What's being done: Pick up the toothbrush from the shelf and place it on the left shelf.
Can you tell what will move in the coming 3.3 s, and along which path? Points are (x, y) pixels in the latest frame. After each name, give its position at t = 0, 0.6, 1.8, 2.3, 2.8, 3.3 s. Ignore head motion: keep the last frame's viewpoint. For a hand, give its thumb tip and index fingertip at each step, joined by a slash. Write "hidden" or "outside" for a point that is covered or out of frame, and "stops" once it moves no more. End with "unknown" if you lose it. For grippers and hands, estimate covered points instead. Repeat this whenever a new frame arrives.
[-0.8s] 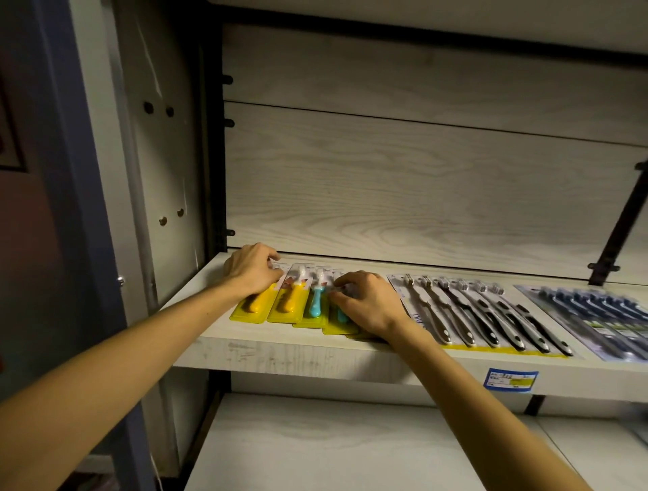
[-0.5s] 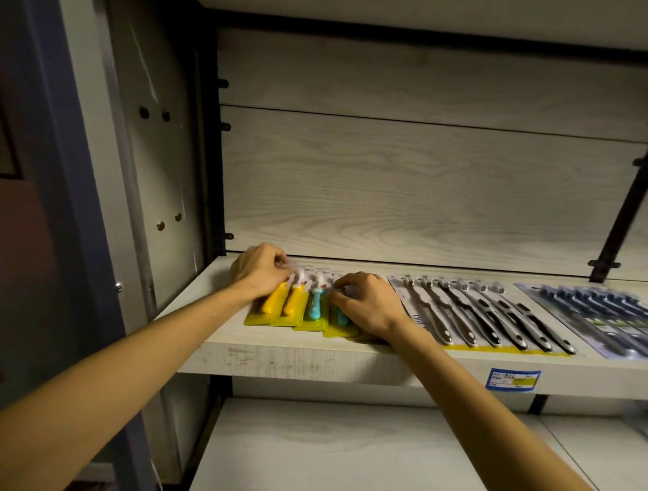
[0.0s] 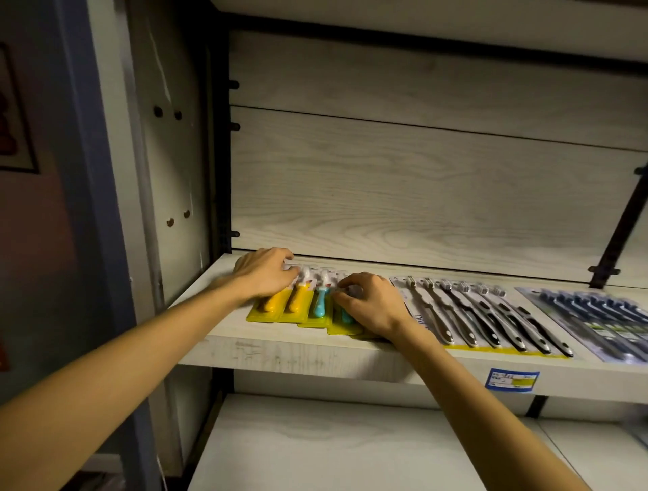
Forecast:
yellow children's toothbrush pack: (276, 296) (272, 292) (264, 301) (269, 301) (275, 306) (275, 306)
yellow children's toothbrush pack: (300, 295) (297, 299) (288, 303) (293, 302) (295, 307) (295, 307)
teal children's toothbrush pack: (321, 299) (319, 305) (310, 307) stops
teal children's toothbrush pack: (345, 313) (343, 311) (329, 308) stops
left hand: (302, 266)/(294, 254) (324, 339)/(319, 295) (326, 376)/(312, 299) (337, 376)/(309, 300) (446, 374)/(422, 310) (545, 401)/(487, 328)
right hand: (334, 290)/(335, 286) (343, 302)/(341, 294) (333, 322)/(334, 301) (332, 324)/(334, 297) (482, 318)/(476, 293) (535, 344)/(511, 329)

